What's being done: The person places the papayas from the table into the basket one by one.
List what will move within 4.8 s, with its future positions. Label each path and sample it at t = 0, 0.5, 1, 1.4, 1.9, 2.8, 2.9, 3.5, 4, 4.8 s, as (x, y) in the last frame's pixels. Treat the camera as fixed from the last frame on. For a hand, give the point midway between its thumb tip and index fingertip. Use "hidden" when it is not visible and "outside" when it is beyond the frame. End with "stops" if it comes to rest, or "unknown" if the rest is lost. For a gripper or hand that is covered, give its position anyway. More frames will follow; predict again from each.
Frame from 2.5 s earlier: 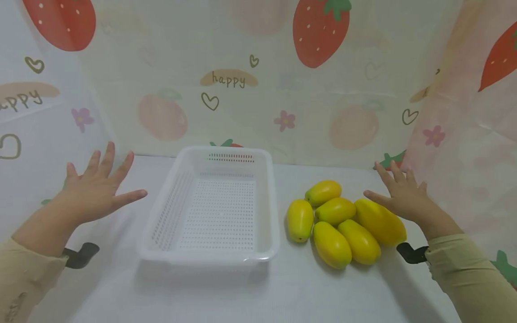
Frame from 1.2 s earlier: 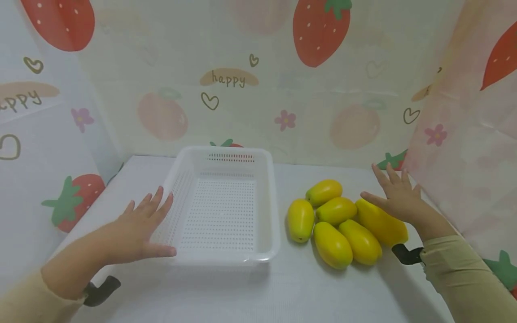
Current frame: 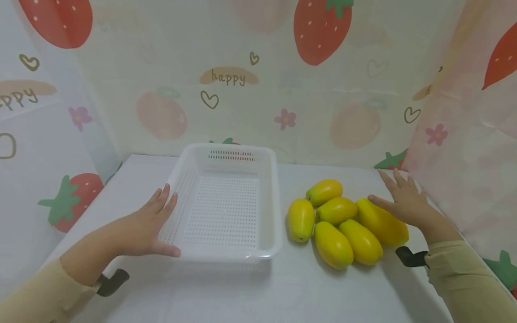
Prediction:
large yellow papaya: (383, 223) (383, 223) (383, 223) (383, 223) (383, 222) (382, 218) (382, 218) (383, 217) (386, 207) (378, 189)
right hand: (363, 182) (375, 194) (378, 205) (378, 212) (378, 216) (377, 213) (377, 213) (379, 212) (383, 203) (374, 186)

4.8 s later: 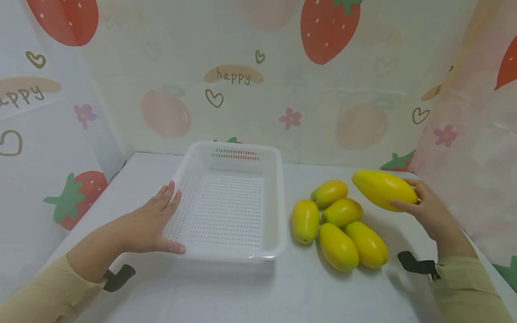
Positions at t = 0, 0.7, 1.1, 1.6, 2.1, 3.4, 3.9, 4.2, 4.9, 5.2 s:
large yellow papaya: (385, 190) (361, 173) (343, 168) (322, 166) (296, 165) (242, 165) (208, 233) stops
right hand: (380, 188) (358, 171) (342, 167) (323, 165) (299, 163) (249, 162) (245, 164) (246, 164) (251, 165) (255, 165)

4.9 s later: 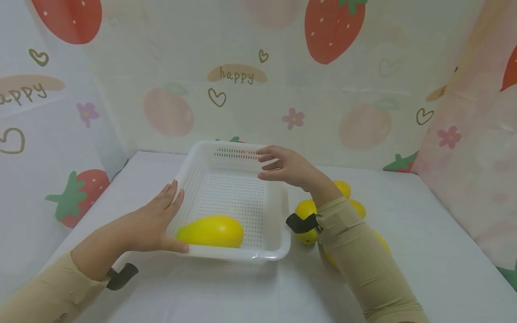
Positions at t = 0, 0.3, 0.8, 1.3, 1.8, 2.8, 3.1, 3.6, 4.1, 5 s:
yellow papaya with green tip: (383, 243) (383, 243) (383, 243) (383, 243) (383, 243) (383, 243) (383, 243) (383, 243) (369, 247) (370, 243)
right hand: (254, 165) (258, 165) (273, 164) (300, 164) (316, 167) (350, 200) (354, 210) (353, 223) (352, 231) (360, 231)

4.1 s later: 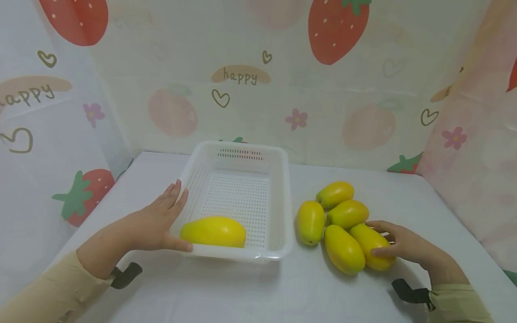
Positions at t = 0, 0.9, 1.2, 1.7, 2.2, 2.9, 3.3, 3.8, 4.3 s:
yellow papaya with green tip: (372, 247) (374, 244) (375, 244) (375, 243) (377, 243) (383, 235) (386, 231) (387, 220) (381, 203)
right hand: (356, 232) (363, 232) (366, 232) (366, 234) (370, 233) (375, 227) (378, 223) (380, 213) (374, 197)

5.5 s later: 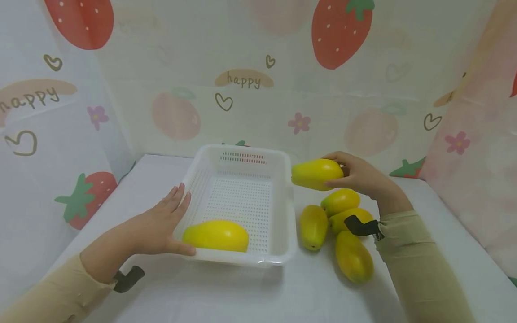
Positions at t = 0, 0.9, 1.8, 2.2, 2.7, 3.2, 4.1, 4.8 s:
yellow papaya with green tip: (317, 174) (267, 174) (238, 179) (231, 182) (266, 186) stops
right hand: (314, 172) (266, 172) (240, 177) (234, 179) (235, 178) (236, 177) (261, 168) (309, 170)

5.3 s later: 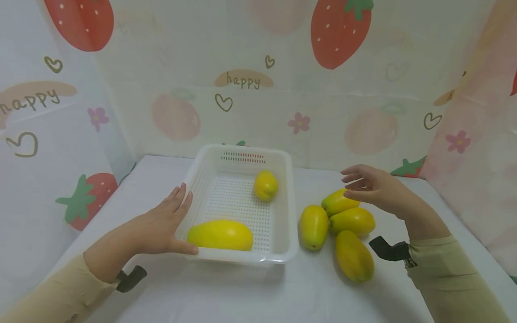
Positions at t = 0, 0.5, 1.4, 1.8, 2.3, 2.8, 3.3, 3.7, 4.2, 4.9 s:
yellow papaya with green tip: (355, 256) (355, 256) (351, 256) (347, 255) (345, 254) (345, 253) (346, 252) (347, 253) (353, 240) (340, 209)
right hand: (333, 183) (345, 207) (344, 239) (343, 245) (346, 243) (343, 244) (342, 243) (343, 244) (349, 231) (337, 204)

